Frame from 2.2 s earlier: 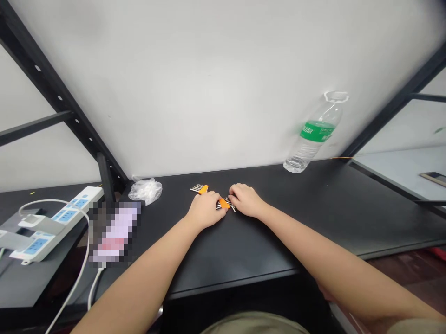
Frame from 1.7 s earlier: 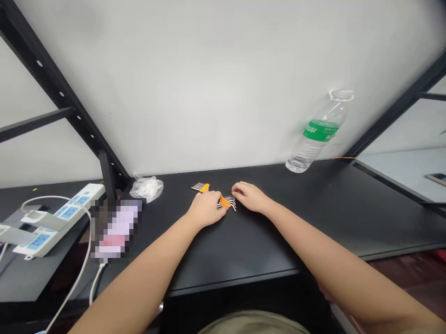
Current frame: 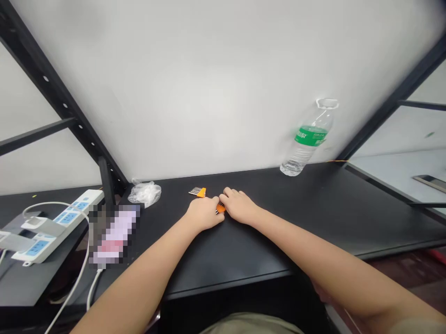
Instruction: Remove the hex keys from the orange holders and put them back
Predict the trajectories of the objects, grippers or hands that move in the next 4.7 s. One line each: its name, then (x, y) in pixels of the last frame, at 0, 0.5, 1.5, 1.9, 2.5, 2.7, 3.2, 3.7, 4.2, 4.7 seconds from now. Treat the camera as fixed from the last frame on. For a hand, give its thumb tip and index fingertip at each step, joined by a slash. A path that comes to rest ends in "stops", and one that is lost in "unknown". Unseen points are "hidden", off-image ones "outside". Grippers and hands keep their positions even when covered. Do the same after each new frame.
orange hex key holder: (220, 208) (222, 210) (218, 208) (216, 207) (216, 198) (215, 197) (215, 200) (218, 200) (219, 202) (218, 204)
bunch of silver hex keys: hidden hidden (222, 204) (222, 205) (223, 197) (222, 194) (222, 197) stops
left hand: (221, 213)/(215, 211) (225, 215)/(223, 215) (221, 213)/(221, 206) (219, 214)/(218, 202) (221, 201)/(219, 197) (218, 199)/(218, 192) (219, 201)/(220, 195) (221, 202)/(220, 195) (225, 208)/(224, 200) (225, 209)/(221, 203)
right hand: (225, 204)/(225, 205) (225, 204)/(226, 205) (225, 204)/(224, 202) (227, 214)/(221, 204) (220, 206)/(220, 202) (222, 201)/(221, 197) (222, 193)/(224, 199) (225, 190)/(228, 197) stops

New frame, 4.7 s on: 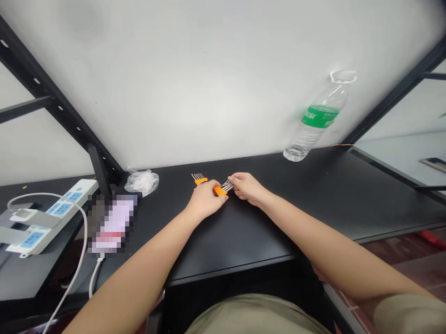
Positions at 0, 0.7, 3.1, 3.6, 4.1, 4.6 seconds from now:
orange hex key holder: (219, 191) (221, 194) (225, 184) (210, 186) (211, 187) (217, 189)
bunch of silver hex keys: (227, 186) (235, 184) (228, 194) stops
left hand: (226, 197)/(222, 190) (228, 193)/(222, 192) (238, 202)/(235, 179) (218, 192)/(216, 182) (220, 192)/(218, 183) (225, 197)/(222, 178)

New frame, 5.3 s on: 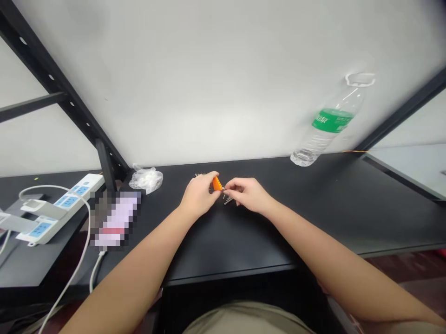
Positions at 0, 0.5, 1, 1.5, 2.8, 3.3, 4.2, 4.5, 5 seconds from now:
silver hex key: hidden (232, 199) (227, 187) (228, 186) (225, 187) hidden hidden hidden hidden
silver hex key: hidden hidden hidden hidden hidden (232, 196) (228, 186) (227, 187) (224, 188)
right hand: (226, 192)/(226, 193) (243, 201)/(241, 203) (238, 190)/(234, 191) (237, 187)/(234, 189) (225, 187)/(227, 190) (238, 196)/(237, 195) (237, 189)/(231, 188) (233, 189)/(230, 188) (227, 190)/(226, 192)

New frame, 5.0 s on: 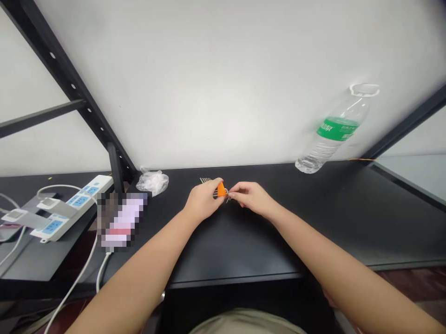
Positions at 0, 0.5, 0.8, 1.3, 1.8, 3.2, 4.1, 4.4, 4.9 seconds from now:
orange hex key holder: (221, 190) (218, 189) (218, 188) (218, 189) (223, 190) (223, 192) (225, 194) (229, 197) (221, 191)
silver hex key: hidden (238, 201) (238, 200) (238, 197) (234, 191) hidden hidden hidden hidden
thin silver hex key: hidden hidden hidden (240, 203) (240, 203) (239, 202) (234, 189) (233, 189) hidden
left hand: (223, 195)/(224, 184) (221, 197)/(223, 183) (220, 197)/(223, 183) (220, 197)/(223, 182) (224, 197)/(227, 183) (223, 201)/(230, 182) (227, 202)/(229, 187) (229, 202)/(232, 189) (223, 198)/(224, 181)
right hand: (232, 194)/(231, 197) (248, 201)/(248, 203) (248, 203)/(250, 206) (250, 202)/(250, 205) (241, 196)/(240, 195) (249, 206)/(249, 206) (239, 190)/(242, 193) (231, 187)/(237, 191) (235, 195)/(228, 191)

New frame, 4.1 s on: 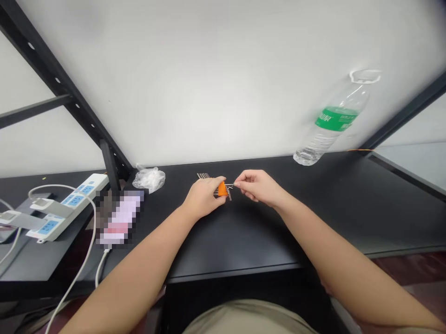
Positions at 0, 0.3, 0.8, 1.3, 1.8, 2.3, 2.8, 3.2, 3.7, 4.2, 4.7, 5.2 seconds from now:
small silver hex key: hidden hidden hidden (235, 194) (232, 186) (233, 188) (229, 184) hidden hidden hidden hidden hidden
left hand: (225, 197)/(226, 181) (226, 197)/(229, 183) (220, 193)/(221, 176) (218, 193)/(218, 179) (225, 197)/(225, 183) (227, 200)/(229, 187) (226, 198)/(225, 187) (222, 197)/(220, 183) (221, 197)/(223, 183) (224, 197)/(230, 181) (225, 199)/(231, 183) (226, 201)/(232, 185)
right hand: (235, 184)/(239, 187) (227, 181)/(234, 186) (232, 189)/(225, 186) (240, 202)/(240, 202) (238, 191)/(237, 191) (238, 189)/(237, 191) (229, 184)/(232, 187) (233, 184)/(228, 182) (241, 196)/(240, 197) (241, 196)/(240, 196) (244, 196)/(245, 197) (245, 195)/(245, 198)

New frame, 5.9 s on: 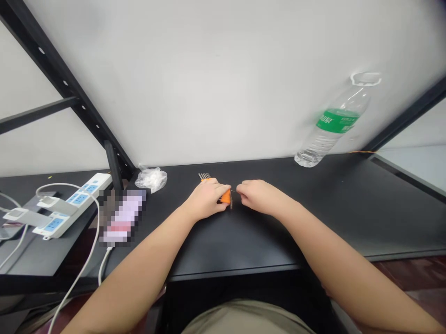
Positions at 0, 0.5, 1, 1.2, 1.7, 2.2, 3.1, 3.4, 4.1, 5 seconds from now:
orange hex key holder: (226, 197) (226, 198) (227, 199) (227, 196) (238, 184) (248, 177) stops
orange hex key holder: (208, 180) (208, 180) (208, 180) (208, 181) (208, 181) (224, 202) (223, 198) (221, 196) (219, 197) (211, 197)
bunch of silver hex keys: (204, 176) (204, 176) (204, 176) (204, 176) (217, 190) (231, 205) (218, 198) (217, 196) (226, 195) (221, 196)
left hand: (225, 203)/(232, 190) (225, 205)/(231, 195) (227, 206)/(228, 201) (228, 203)/(229, 194) (215, 186)/(216, 173) (217, 193)/(220, 192) (228, 206)/(224, 196) (224, 202)/(222, 196) (224, 203)/(218, 194) (213, 205)/(211, 195)
right hand: (246, 197)/(246, 199) (246, 199)/(247, 201) (237, 194)/(236, 198) (233, 194)/(228, 194) (240, 184)/(238, 180) (237, 191)/(229, 188) (230, 202)/(232, 200) (228, 200)/(229, 199) (234, 194)/(233, 194) (231, 200)/(232, 201)

